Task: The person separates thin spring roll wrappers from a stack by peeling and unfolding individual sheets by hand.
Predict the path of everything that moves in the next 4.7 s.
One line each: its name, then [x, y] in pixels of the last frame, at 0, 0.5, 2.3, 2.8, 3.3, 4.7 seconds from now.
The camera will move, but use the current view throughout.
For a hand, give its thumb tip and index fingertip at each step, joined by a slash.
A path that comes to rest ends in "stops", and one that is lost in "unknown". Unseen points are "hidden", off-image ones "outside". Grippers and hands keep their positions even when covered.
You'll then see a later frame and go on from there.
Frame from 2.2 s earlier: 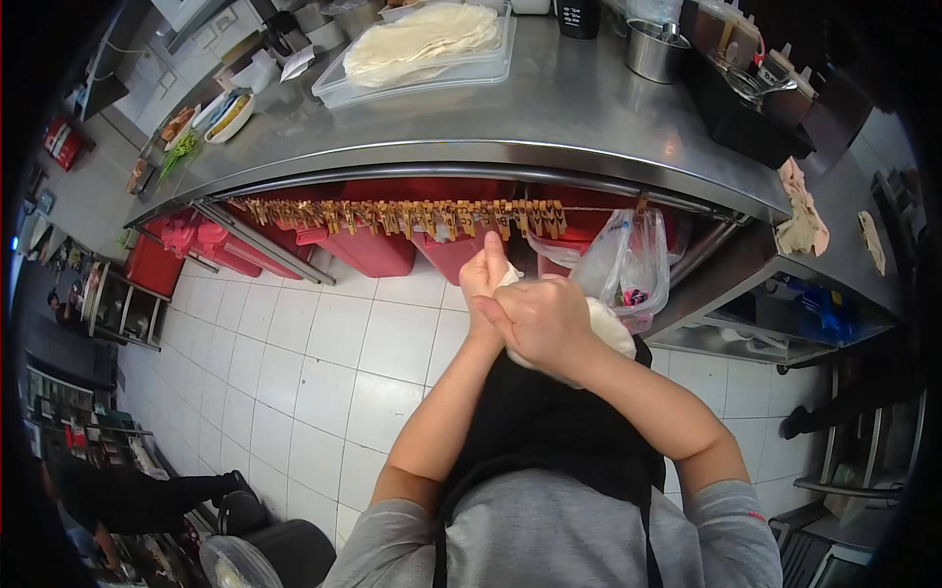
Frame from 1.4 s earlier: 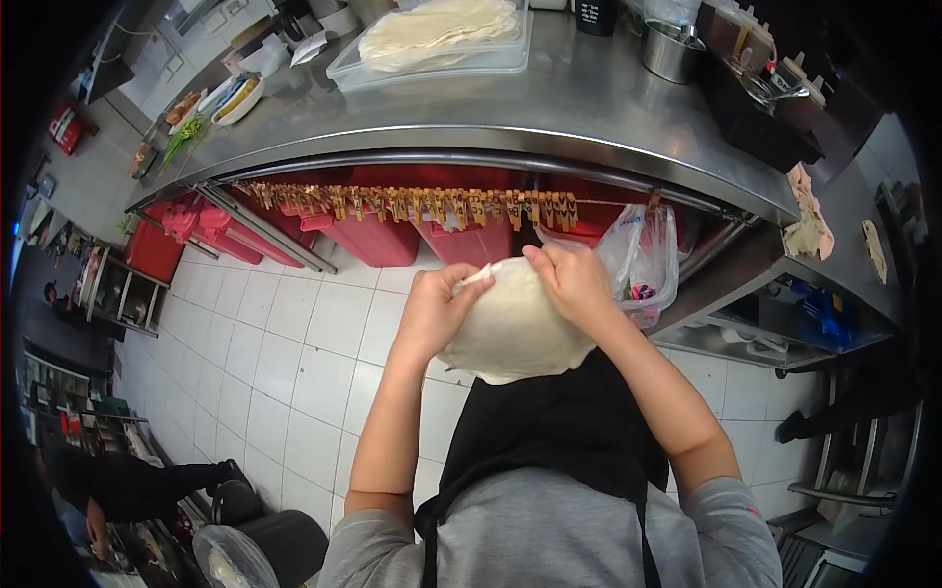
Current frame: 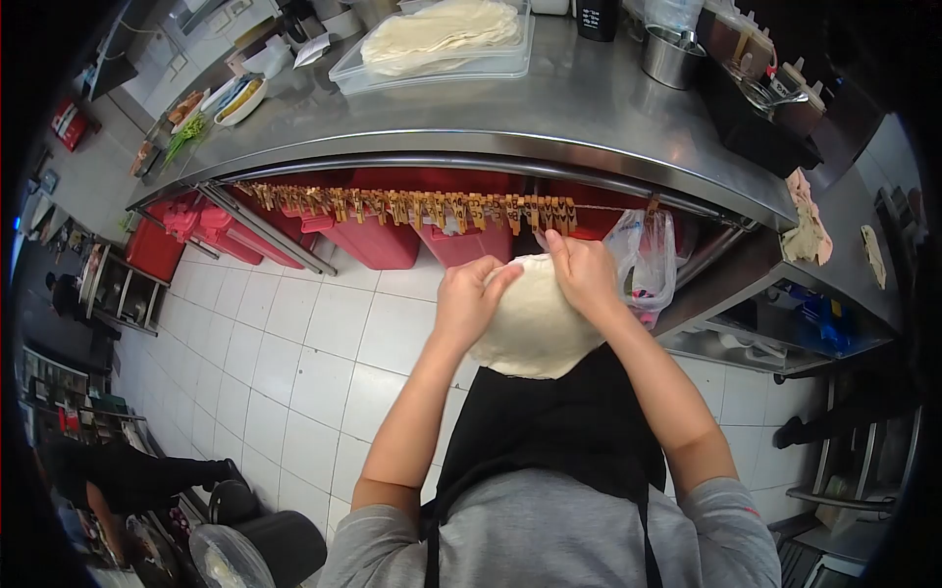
round stack of spring roll wrappers: [534, 319] [542, 336] hidden [553, 436] [529, 454] [504, 433]

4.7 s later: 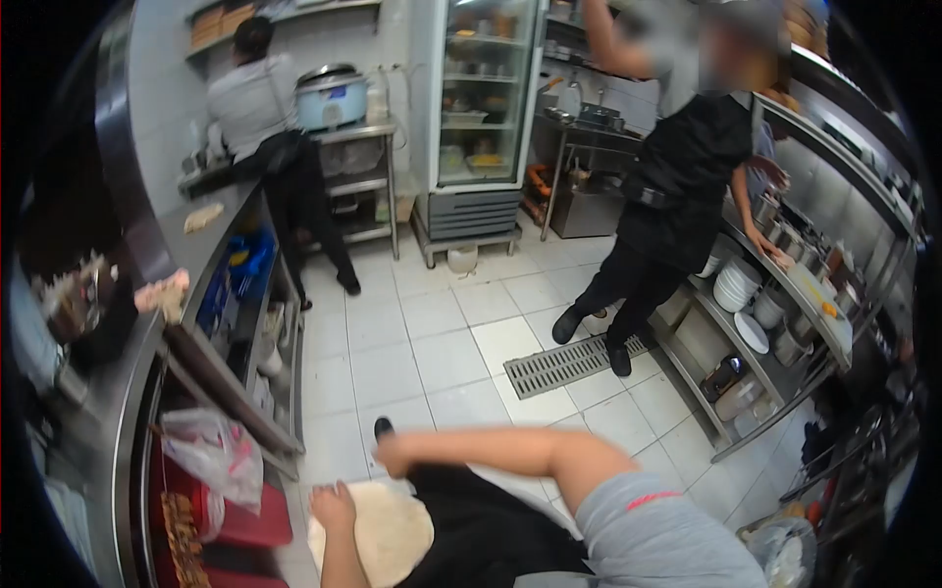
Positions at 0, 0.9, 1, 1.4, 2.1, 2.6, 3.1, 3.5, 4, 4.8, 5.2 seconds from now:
round stack of spring roll wrappers: [377, 532] [384, 544] [373, 548] [336, 530] [71, 392] [87, 434] [90, 430] [89, 430] [92, 430] [94, 425] [88, 413]
left hand: [343, 484]/[337, 493] [359, 498]/[342, 492] [348, 500]/[332, 491] [313, 495]/[302, 494] [83, 278]/[81, 301] [120, 410]/[117, 424] [118, 416]/[106, 427] [115, 396]/[103, 410] [116, 404]/[116, 426] [122, 403]/[116, 441] [99, 387]/[111, 410]
right hand: [390, 475]/[388, 465] [287, 473]/[279, 470] [304, 505]/[305, 501] [301, 483]/[315, 505] [100, 304]/[65, 312] [138, 393]/[134, 406] [126, 412]/[129, 433] [127, 393]/[131, 419] [117, 398]/[124, 426] [118, 414]/[119, 426] [104, 371]/[104, 360]

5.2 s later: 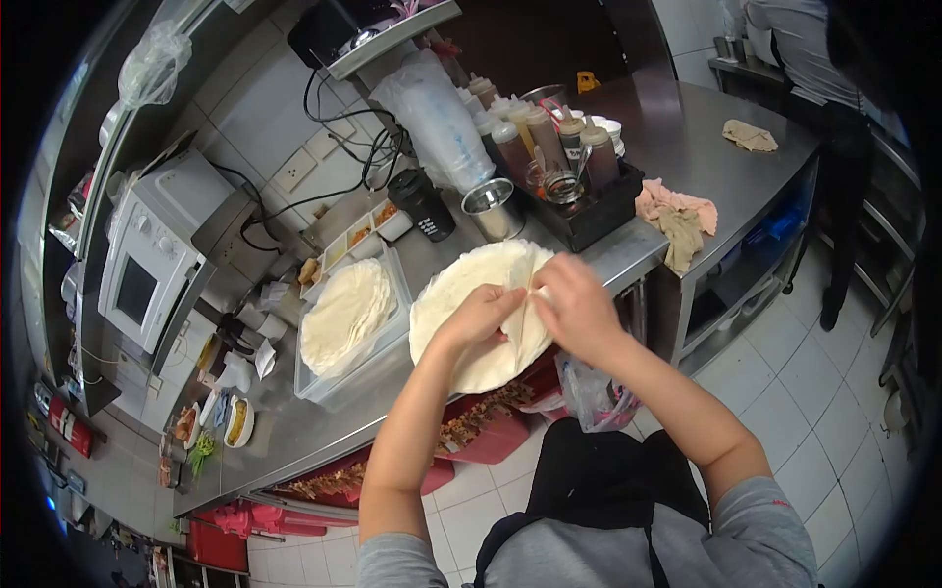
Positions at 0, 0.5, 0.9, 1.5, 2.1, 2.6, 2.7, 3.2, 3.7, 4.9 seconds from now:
round stack of spring roll wrappers: [483, 312] [487, 316] [483, 311] [498, 320] [475, 323] [460, 344] [461, 343] [469, 352] stops
thin layer of spring roll wrappers: hidden [491, 308] [498, 300] [479, 305] [459, 313] [440, 332] [450, 320] [450, 324] [448, 319] [460, 320]
left hand: [521, 289]/[521, 314] [412, 257]/[424, 281] [515, 344]/[495, 359] [464, 302]/[473, 316] [452, 327]/[447, 332] [479, 419]/[462, 387] [479, 422]/[461, 389] [495, 427]/[463, 386] [483, 424]/[439, 380] [456, 404]/[410, 390]
right hand: [539, 296]/[547, 283] [533, 325]/[541, 284] [521, 337]/[526, 326] [545, 346]/[520, 335] [486, 337]/[464, 308] [449, 358]/[453, 335] [438, 375]/[440, 358] [421, 343]/[439, 334] [420, 314]/[440, 307] [443, 313]/[462, 309]

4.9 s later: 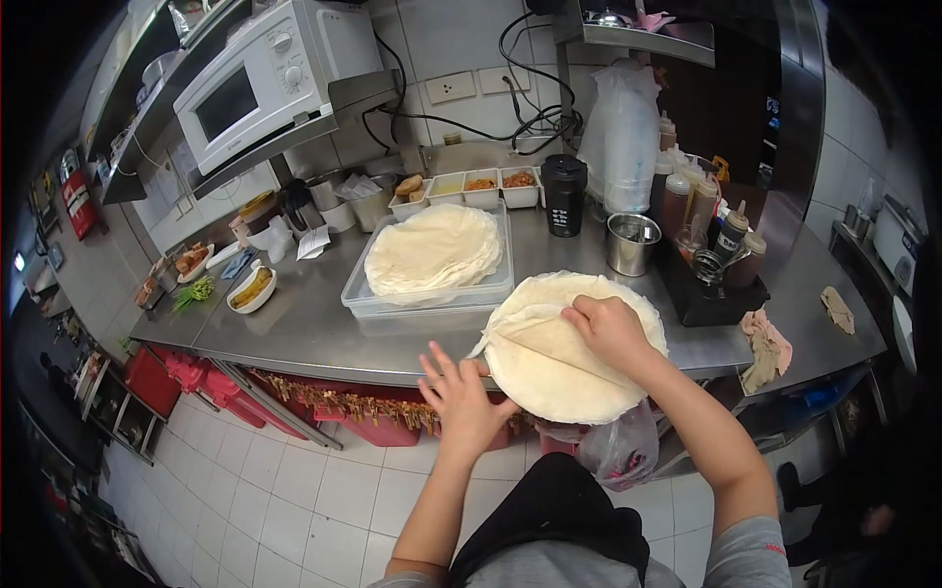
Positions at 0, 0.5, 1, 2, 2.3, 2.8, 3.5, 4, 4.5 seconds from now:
round stack of spring roll wrappers: [571, 360] [573, 360] [567, 359] [576, 352] [578, 346] [581, 336] [588, 321] [585, 347] [577, 346]
thin layer of spring roll wrappers: [567, 326] [570, 327] [566, 316] [587, 312] [596, 296] [631, 256] [695, 209] [720, 333] [636, 436]
left hand: [518, 401]/[481, 365] [534, 367]/[538, 355] [540, 373]/[536, 351] [564, 351]/[526, 318] unknown
right hand: [565, 313]/[579, 319] [529, 317]/[550, 312] [559, 265]/[576, 275] [547, 262]/[568, 268] [577, 232]/[594, 242] [644, 164]/[657, 181] [747, 84]/[752, 107] [738, 139]/[714, 157] [576, 424]/[581, 355]

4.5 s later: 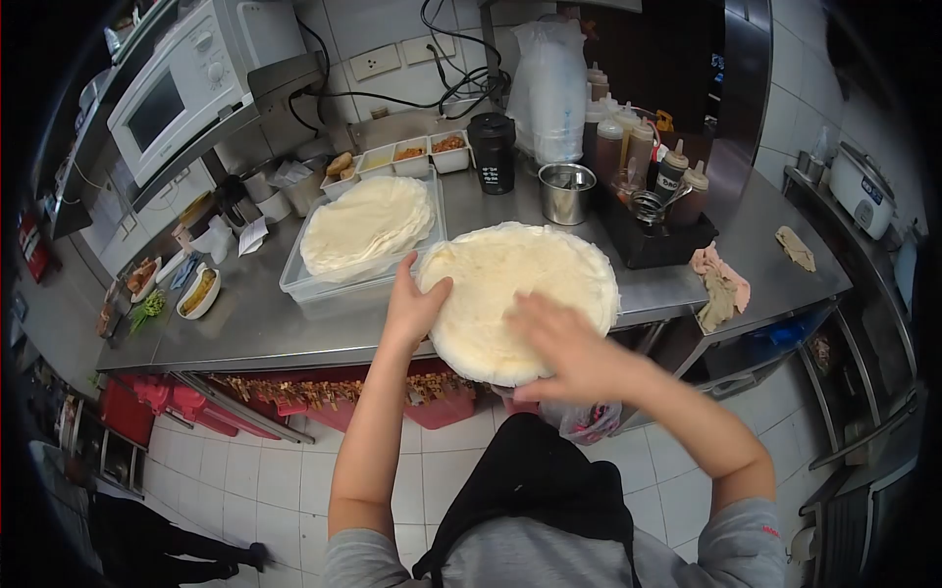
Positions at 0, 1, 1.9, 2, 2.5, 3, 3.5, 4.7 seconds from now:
thin layer of spring roll wrappers: [587, 384] [509, 482] [506, 461] [507, 462] [510, 467] [508, 468] [507, 467] [499, 465]
left hand: [450, 282]/[422, 258] [508, 455]/[493, 435] [536, 477]/[533, 470] [536, 477]/[532, 474] [526, 470]/[525, 472] [517, 466]/[512, 471] [523, 475]/[519, 478] [476, 433]/[466, 435]
right hand: [523, 378]/[519, 306] [525, 485]/[513, 474] [538, 462]/[534, 470] [537, 465]/[534, 471] [537, 467]/[538, 475] [533, 471]/[537, 485] [524, 470]/[527, 483] [540, 464]/[533, 442]

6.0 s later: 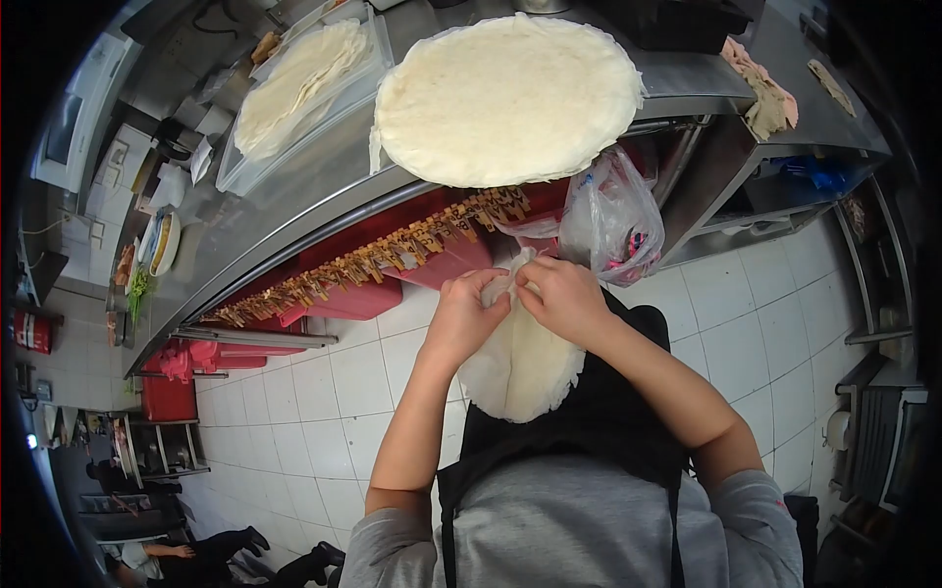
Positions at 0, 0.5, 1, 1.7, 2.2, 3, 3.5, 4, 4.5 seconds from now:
left hand: [505, 297]/[502, 279] [503, 304]/[505, 298] [510, 307]/[508, 305] [508, 312]/[509, 305] [499, 310]/[502, 303] [497, 306]/[498, 302] [484, 297]/[485, 296] [489, 294]/[484, 289] [490, 288]/[479, 283]
right hand: [527, 290]/[523, 281] [514, 297]/[513, 290] [516, 289]/[521, 285] [518, 295]/[519, 288] [524, 281]/[528, 279] [522, 287]/[530, 283] [518, 287]/[520, 285] [512, 291]/[504, 286] [508, 286]/[517, 273]

